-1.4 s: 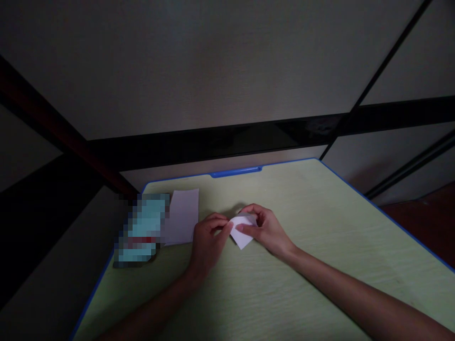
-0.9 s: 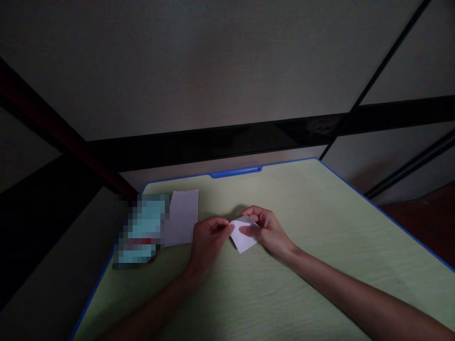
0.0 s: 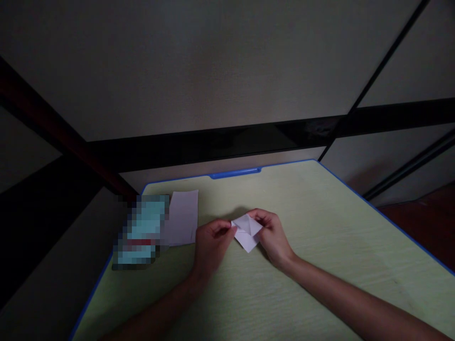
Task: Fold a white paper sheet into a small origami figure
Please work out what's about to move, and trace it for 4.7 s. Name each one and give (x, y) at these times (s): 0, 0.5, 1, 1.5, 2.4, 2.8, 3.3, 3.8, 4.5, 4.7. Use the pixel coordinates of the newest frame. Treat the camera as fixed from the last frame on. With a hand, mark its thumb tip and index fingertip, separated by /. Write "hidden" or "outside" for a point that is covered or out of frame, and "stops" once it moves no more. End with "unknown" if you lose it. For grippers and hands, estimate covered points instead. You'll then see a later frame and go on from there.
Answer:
folded white origami paper: (247, 232) (244, 230) (240, 233) (243, 234) (242, 232) (242, 234) (240, 234) (241, 235) (241, 237) (241, 240)
left hand: (238, 228)/(237, 229) (237, 226)/(235, 221) (235, 225)/(236, 219) (240, 228)/(241, 223) (236, 224)/(241, 227) (234, 223)/(239, 231) (230, 223)/(236, 222) (232, 221)/(238, 224) (233, 225)/(238, 226) (234, 227)/(239, 230)
right hand: (247, 227)/(243, 223) (242, 219)/(244, 219) (242, 224)/(240, 215) (247, 218)/(239, 217) (246, 220)/(238, 215) (245, 226)/(233, 219) (249, 230)/(230, 223) (252, 232)/(230, 222) (241, 221)/(247, 231) (240, 225)/(246, 234)

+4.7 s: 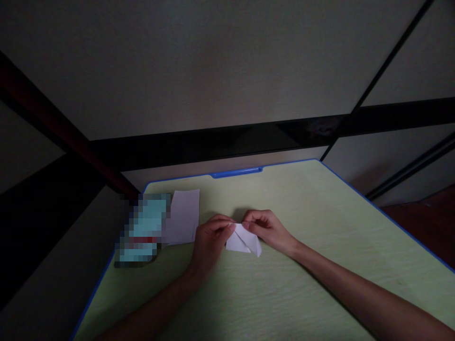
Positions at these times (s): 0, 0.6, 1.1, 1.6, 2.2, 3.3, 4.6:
folded white origami paper: (242, 239) (246, 240) (243, 224) (245, 233) (245, 235) (244, 231) (241, 234)
left hand: (235, 226)/(240, 229) (238, 224)/(235, 239) (233, 218)/(238, 231) (237, 225)/(238, 240) (238, 225)/(238, 241) (236, 223)/(241, 227) (237, 223)/(240, 230)
right hand: (242, 224)/(248, 233) (247, 222)/(248, 228) (242, 226)/(246, 214) (250, 226)/(240, 221) (250, 227)/(242, 227) (247, 226)/(235, 221) (246, 221)/(244, 224)

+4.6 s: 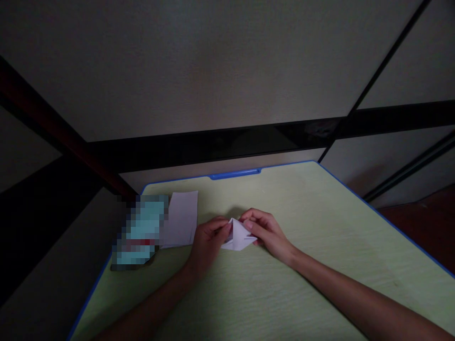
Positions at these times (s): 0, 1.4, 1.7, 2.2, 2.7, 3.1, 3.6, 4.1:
folded white origami paper: (238, 236) (241, 257) (241, 260) (240, 243) (234, 237) (235, 238) (240, 239) (237, 224)
left hand: (234, 226)/(237, 232) (239, 238)/(236, 251) (243, 238)/(234, 251) (236, 228)/(233, 238) (235, 225)/(235, 231) (235, 226)/(235, 232) (237, 227)/(239, 233) (237, 225)/(239, 229)
right hand: (243, 224)/(241, 226) (243, 234)/(248, 243) (241, 237)/(247, 244) (248, 217)/(243, 223) (236, 234)/(240, 234) (238, 224)/(241, 233) (241, 221)/(247, 235) (246, 214)/(247, 229)

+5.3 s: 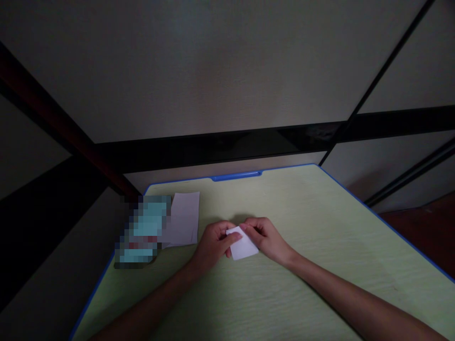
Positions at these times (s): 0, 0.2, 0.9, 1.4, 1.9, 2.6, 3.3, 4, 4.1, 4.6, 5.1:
folded white origami paper: (242, 243) (242, 242) (237, 234) (233, 232) (235, 229) (236, 253) (232, 228) (231, 229) (230, 229) (228, 232) (227, 228)
left hand: (241, 235)/(240, 239) (239, 228)/(237, 240) (229, 224)/(227, 242) (226, 222)/(226, 240) (227, 222)/(227, 242) (232, 231)/(227, 249) (234, 225)/(235, 234) (236, 227)/(237, 231) (233, 226)/(237, 231) (234, 229)/(235, 235) (229, 223)/(233, 227)
right hand: (239, 225)/(246, 240) (240, 225)/(246, 240) (239, 223)/(248, 242) (239, 225)/(249, 240) (244, 218)/(252, 237) (233, 235)/(243, 249) (240, 226)/(248, 242) (239, 228)/(246, 246) (238, 233)/(243, 235) (241, 238)/(239, 224) (237, 242)/(234, 227)

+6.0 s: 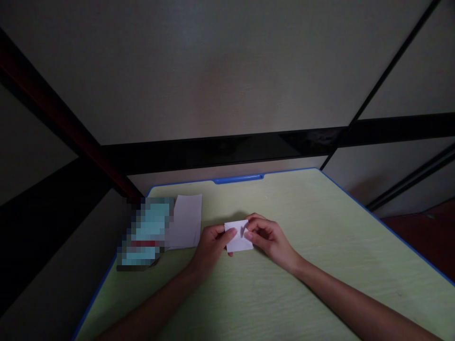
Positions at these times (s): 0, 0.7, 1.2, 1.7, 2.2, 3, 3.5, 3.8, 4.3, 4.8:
left hand: (239, 229)/(243, 236) (238, 229)/(240, 239) (242, 232)/(242, 241) (246, 236)/(242, 245) (247, 237)/(242, 247) (244, 238)/(240, 248) (246, 240)/(241, 249) (246, 238)/(241, 247) stops
right hand: (246, 233)/(247, 240) (247, 229)/(247, 234) (246, 224)/(247, 228) (244, 227)/(246, 231) (244, 227)/(249, 232) (242, 228)/(250, 242) (242, 228)/(250, 243) (243, 228)/(247, 243) (245, 225)/(253, 240) (244, 233)/(251, 245)

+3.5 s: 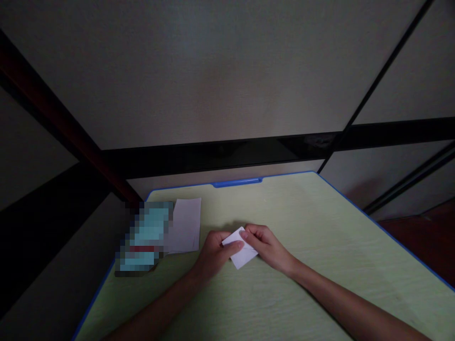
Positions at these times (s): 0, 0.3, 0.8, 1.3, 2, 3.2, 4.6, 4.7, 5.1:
folded white origami paper: (240, 247) (240, 247) (241, 244) (239, 243) (234, 234) (238, 225) (233, 233) stops
left hand: (244, 244)/(240, 253) (244, 242)/(240, 251) (245, 240)/(240, 250) (242, 239)/(241, 248) (234, 235)/(231, 244) (241, 240)/(236, 246) (237, 231)/(237, 238) stops
right hand: (241, 232)/(248, 247) (241, 232)/(246, 247) (243, 229)/(251, 244) (243, 237)/(250, 249) (239, 240)/(242, 238) (244, 230)/(250, 218) (243, 234)/(250, 226) stops

